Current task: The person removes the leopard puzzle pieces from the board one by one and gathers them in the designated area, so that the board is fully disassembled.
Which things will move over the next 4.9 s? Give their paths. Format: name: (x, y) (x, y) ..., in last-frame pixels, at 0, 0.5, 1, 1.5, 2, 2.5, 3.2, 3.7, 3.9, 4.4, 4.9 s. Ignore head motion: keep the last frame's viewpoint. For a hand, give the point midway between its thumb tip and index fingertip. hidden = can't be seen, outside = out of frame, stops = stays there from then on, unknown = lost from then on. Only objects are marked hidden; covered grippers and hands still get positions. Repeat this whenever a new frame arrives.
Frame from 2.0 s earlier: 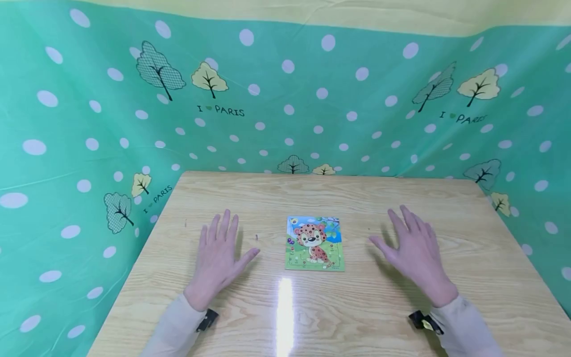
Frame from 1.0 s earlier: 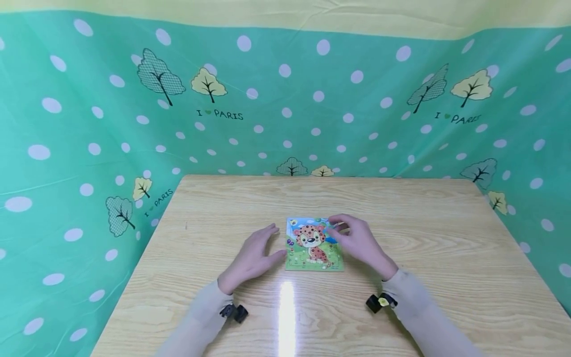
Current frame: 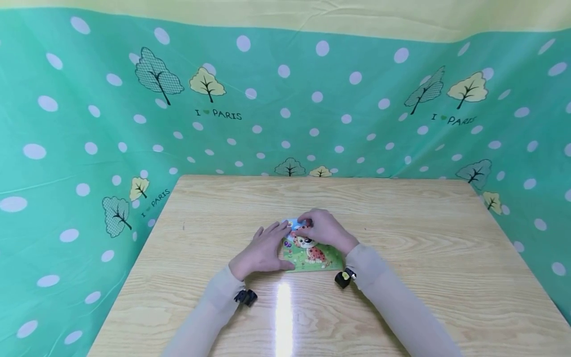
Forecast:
puzzle piece with sun and leopard ear: (295, 226) (295, 226) (295, 226) (295, 226) (294, 226) (294, 226) (294, 226) (294, 224) (294, 223) (299, 223) (310, 220)
right hand: (292, 229) (293, 231) (294, 235) (288, 232) (289, 232) (289, 231) (290, 230) (294, 222) (295, 220) (299, 217) (310, 215)

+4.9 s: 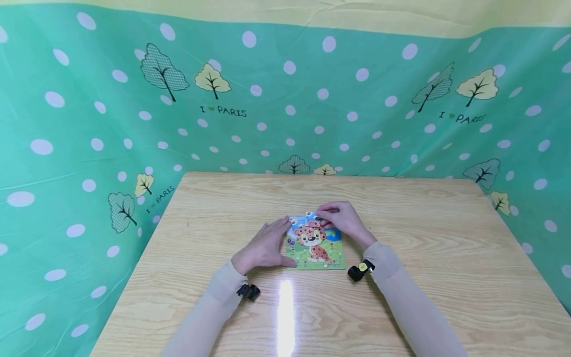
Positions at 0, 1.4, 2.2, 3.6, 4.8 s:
puzzle piece with sun and leopard ear: (314, 218) (360, 209) (389, 207) (391, 209) hidden
left hand: (290, 244) (301, 251) (300, 251) unknown
right hand: (314, 213) (364, 202) (395, 199) (396, 204) (368, 204)

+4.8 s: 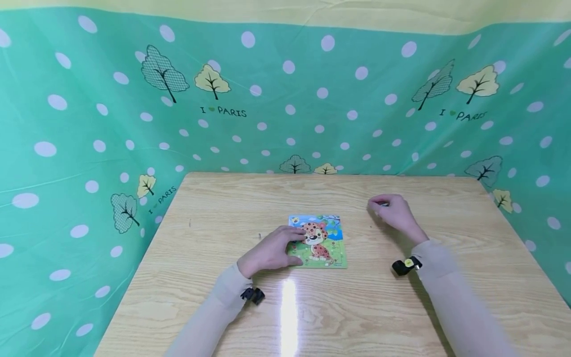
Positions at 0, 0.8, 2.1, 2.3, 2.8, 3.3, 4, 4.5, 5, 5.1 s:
right hand: (369, 203) (320, 217) (306, 223) (306, 224) (305, 223) (305, 219) (307, 231) stops

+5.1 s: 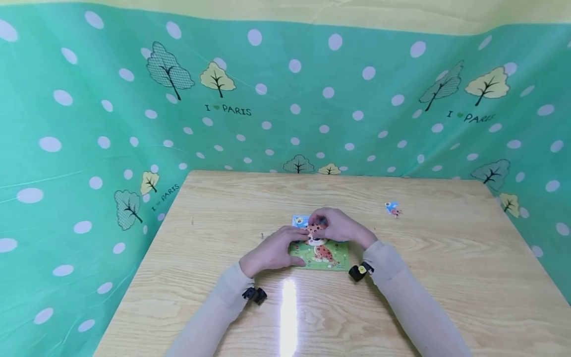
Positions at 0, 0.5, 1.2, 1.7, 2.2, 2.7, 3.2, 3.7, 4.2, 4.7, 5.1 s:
right hand: (308, 233) (306, 234) (305, 232) (308, 233) (304, 231) (308, 233) (306, 226) (309, 228) (315, 226) (319, 219) (328, 216)

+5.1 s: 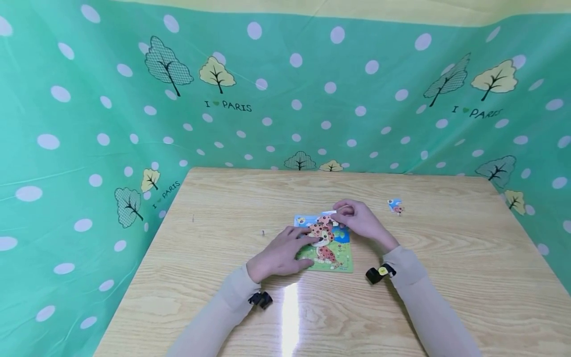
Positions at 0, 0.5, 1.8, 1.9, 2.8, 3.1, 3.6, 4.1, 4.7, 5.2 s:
puzzle piece with spotted leopard forehead: (326, 220) (337, 218) (373, 211) (376, 210) (401, 206) (409, 207) (416, 206) stops
right hand: (330, 213) (341, 212) (383, 206) (386, 206) (413, 204) (420, 205) (427, 204) (427, 204) (429, 205) (421, 204)

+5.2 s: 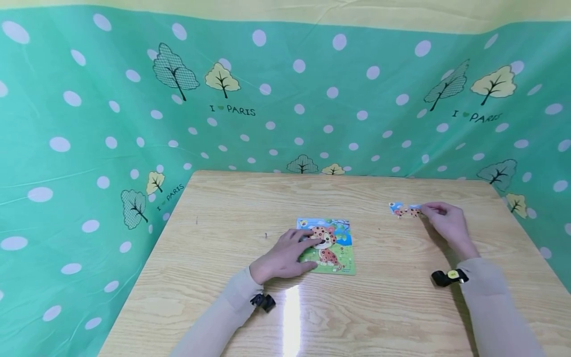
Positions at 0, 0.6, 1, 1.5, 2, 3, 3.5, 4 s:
right hand: (422, 207) (397, 211) (380, 214) (351, 220) (333, 226) (327, 226) (331, 232) (332, 235)

